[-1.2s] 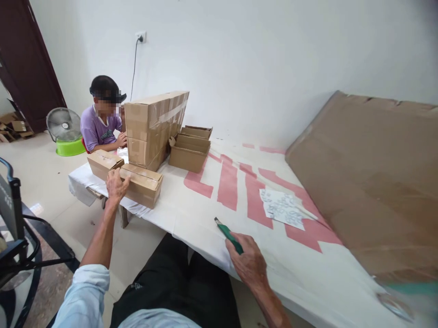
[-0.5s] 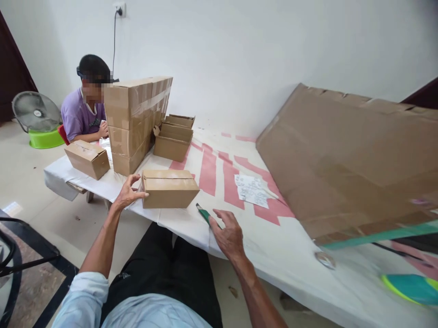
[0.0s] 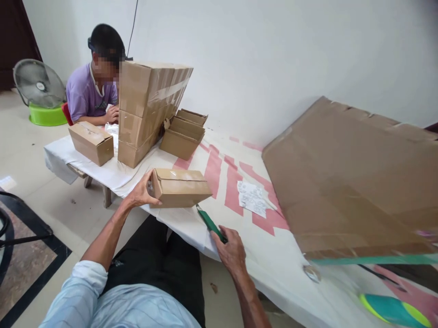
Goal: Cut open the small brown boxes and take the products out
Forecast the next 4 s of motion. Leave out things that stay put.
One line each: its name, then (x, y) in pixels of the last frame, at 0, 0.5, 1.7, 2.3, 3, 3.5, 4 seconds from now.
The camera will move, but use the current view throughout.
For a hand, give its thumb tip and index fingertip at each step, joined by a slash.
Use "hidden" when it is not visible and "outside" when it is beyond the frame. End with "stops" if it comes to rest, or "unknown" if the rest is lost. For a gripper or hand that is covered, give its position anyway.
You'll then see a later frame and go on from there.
left hand: (161, 204)/(155, 168) (165, 215)/(157, 178) (185, 211)/(177, 171) (185, 211)/(179, 172) (185, 212)/(179, 171) (186, 211)/(180, 171) (177, 207)/(172, 171)
right hand: (212, 230)/(215, 228) (211, 227)/(214, 225) (183, 185)/(183, 188) (183, 183)/(185, 188) (183, 180)/(186, 188) (184, 181)/(183, 188) (188, 169)/(193, 176)

